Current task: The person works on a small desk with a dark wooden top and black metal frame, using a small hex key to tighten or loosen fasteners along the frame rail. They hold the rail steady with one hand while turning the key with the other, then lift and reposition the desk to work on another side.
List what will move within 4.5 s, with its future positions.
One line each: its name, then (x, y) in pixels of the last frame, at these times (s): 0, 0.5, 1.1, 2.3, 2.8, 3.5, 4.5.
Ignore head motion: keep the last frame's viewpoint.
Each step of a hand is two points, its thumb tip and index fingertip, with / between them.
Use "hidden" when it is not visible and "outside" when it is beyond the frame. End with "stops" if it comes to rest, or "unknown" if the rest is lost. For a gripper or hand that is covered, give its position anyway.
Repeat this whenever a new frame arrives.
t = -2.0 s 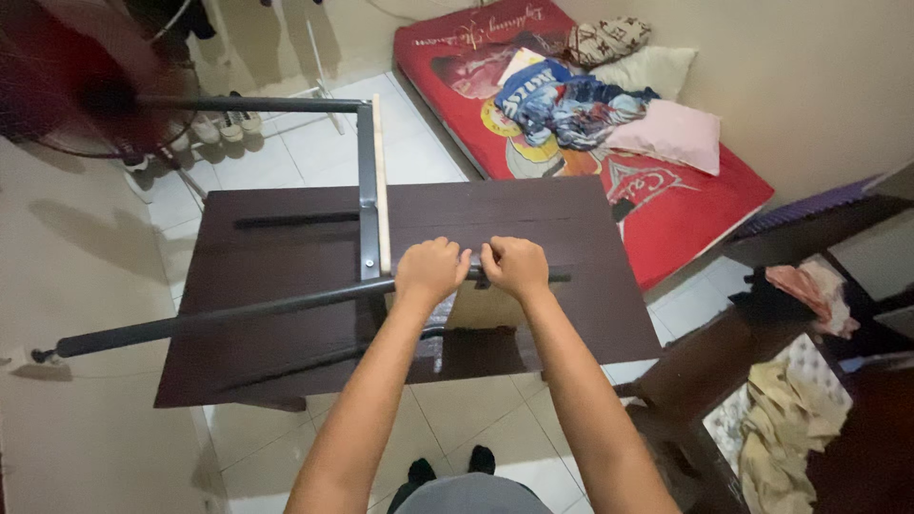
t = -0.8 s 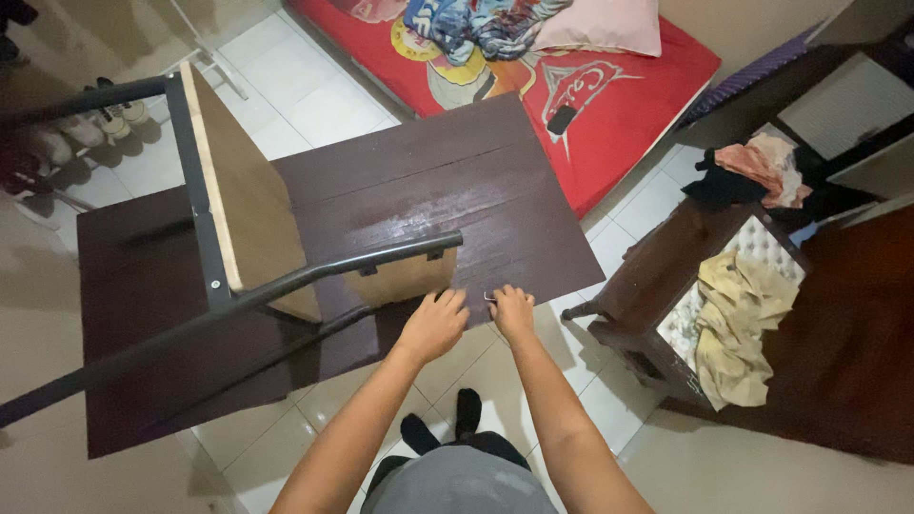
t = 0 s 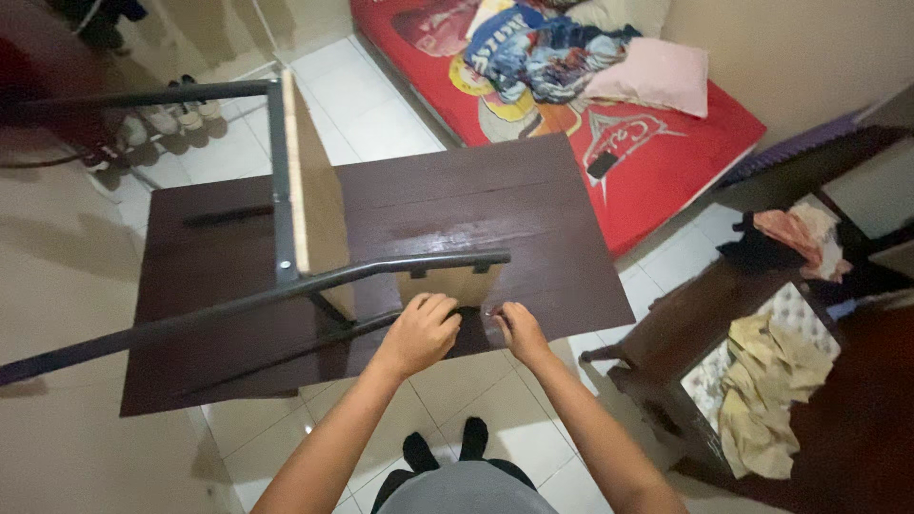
small silver hex key: (494, 314) (423, 296) (419, 285) (419, 284) (423, 280) (423, 272) (434, 278)
left hand: (453, 329)/(456, 317) (402, 277)/(400, 248) (393, 277)/(381, 262) stops
right hand: (494, 314)/(495, 309) (430, 303)/(431, 294) (426, 287)/(427, 283) (425, 284)/(428, 281) (427, 285)/(430, 284) (444, 290)/(427, 275) (427, 275)/(428, 292)

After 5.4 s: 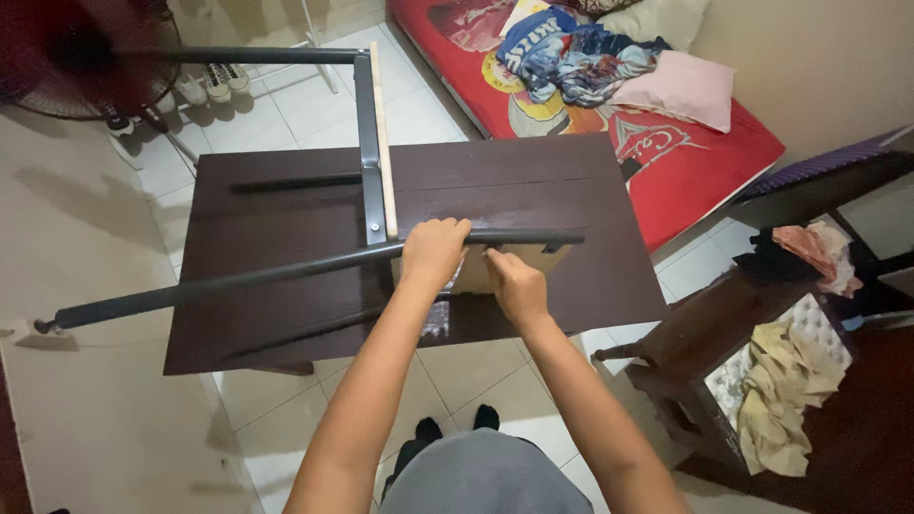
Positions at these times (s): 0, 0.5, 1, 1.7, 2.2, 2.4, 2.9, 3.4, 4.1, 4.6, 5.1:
small silver hex key: (490, 251) (487, 258) (493, 258) (495, 266) (498, 266) (494, 263) (493, 260) (494, 265) (498, 275) (492, 266) (491, 263)
right hand: (490, 260)/(490, 250) (481, 266)/(485, 260) (489, 264)/(499, 257) (492, 269)/(499, 266) (498, 272)/(498, 269) (497, 269)/(492, 267) (497, 265)/(490, 266) (498, 258)/(492, 262) (492, 256)/(498, 267) (496, 250)/(489, 261) (496, 260)/(487, 261)

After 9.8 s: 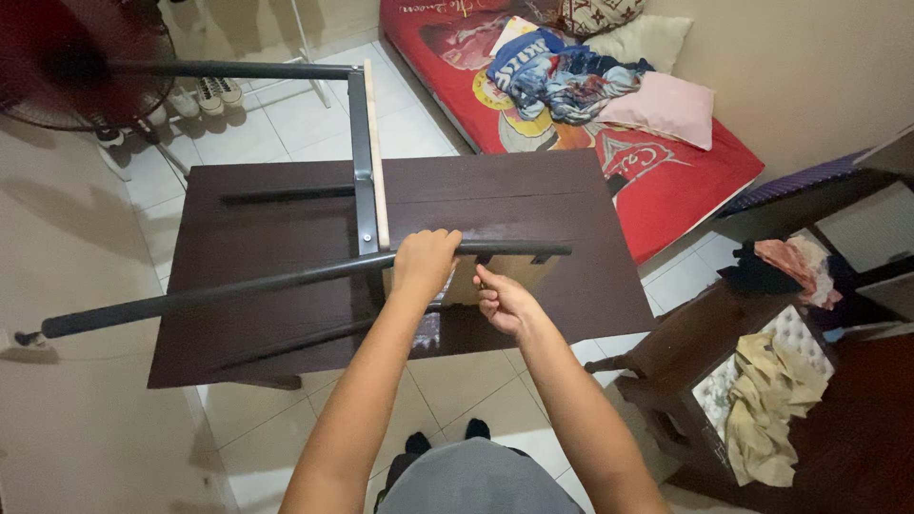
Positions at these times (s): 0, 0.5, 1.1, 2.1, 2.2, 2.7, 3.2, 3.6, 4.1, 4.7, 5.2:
small silver hex key: (481, 281) (480, 279) (479, 282) (483, 276) (481, 276) (483, 282) (481, 286) (483, 276) (484, 279) (488, 287) (523, 297)
small dark screw: hidden hidden hidden hidden hidden hidden (483, 263) (481, 261) (483, 262) (487, 275) (521, 287)
right hand: (481, 263)/(478, 277) (482, 268)/(474, 271) (481, 268)/(480, 277) (490, 269)/(476, 273) (487, 270)/(474, 274) (485, 268)/(478, 277) (479, 266)/(478, 275) (488, 258)/(481, 267) (487, 261)/(481, 269) (491, 279)/(487, 280) (527, 290)/(524, 291)

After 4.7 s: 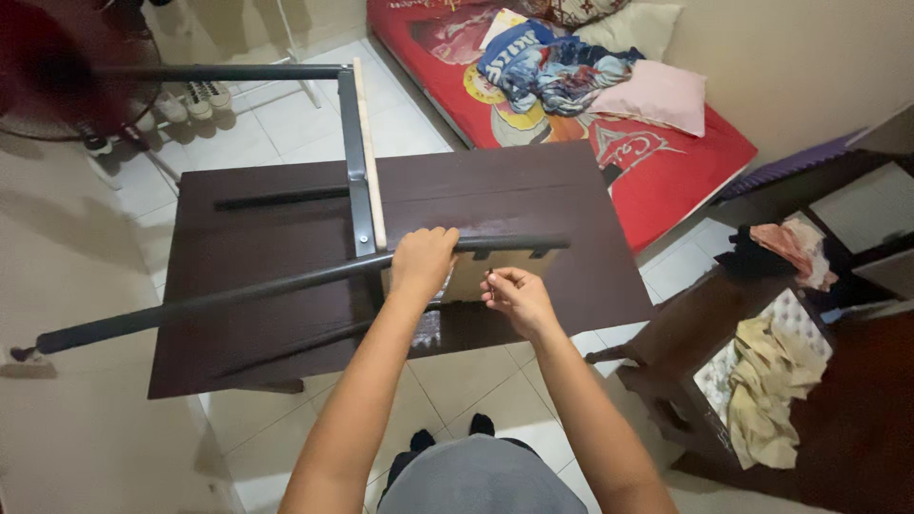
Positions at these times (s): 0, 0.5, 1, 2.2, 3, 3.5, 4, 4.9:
small silver hex key: (490, 284) (525, 293) hidden hidden hidden (568, 285) (538, 287) (537, 283)
small dark screw: (488, 271) (523, 283) (556, 303) (568, 307) (566, 306) hidden hidden hidden
left hand: (456, 255)/(448, 244) (462, 260)/(451, 238) (532, 339)/(539, 327) (551, 341)/(540, 309) (550, 340)/(540, 310) (560, 340)/(555, 313) (543, 295)/(543, 275) (514, 272)/(517, 236)
right hand: (493, 275)/(489, 276) (529, 285)/(526, 287) (563, 303)/(558, 308) (563, 307)/(569, 303) (563, 310)/(567, 300) (571, 292)/(566, 283) (547, 290)/(546, 287) (533, 295)/(533, 290)

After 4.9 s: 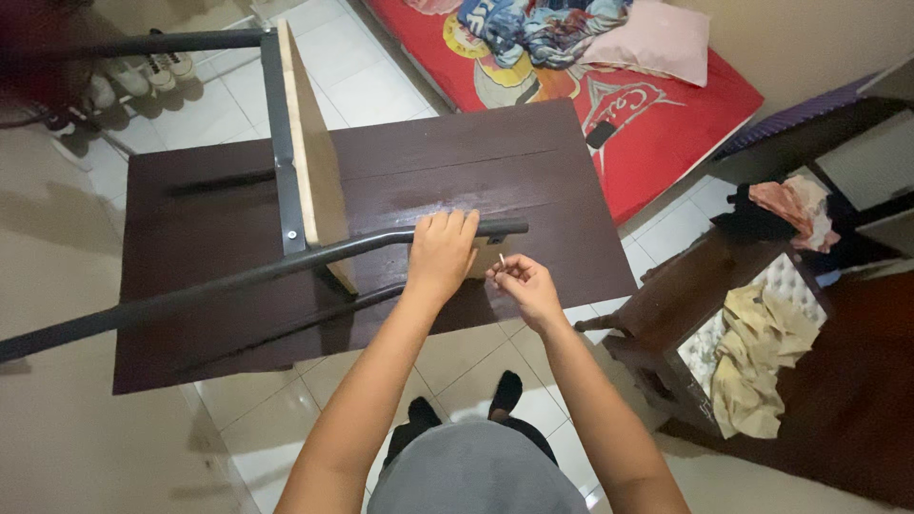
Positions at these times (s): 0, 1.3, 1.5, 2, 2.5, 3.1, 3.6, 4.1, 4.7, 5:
right hand: (498, 274)/(498, 269) (492, 254)/(497, 255) (493, 253)/(496, 254) (492, 253)/(496, 256) (492, 255)/(500, 260) (498, 256)/(501, 251) (500, 247)/(503, 258) stops

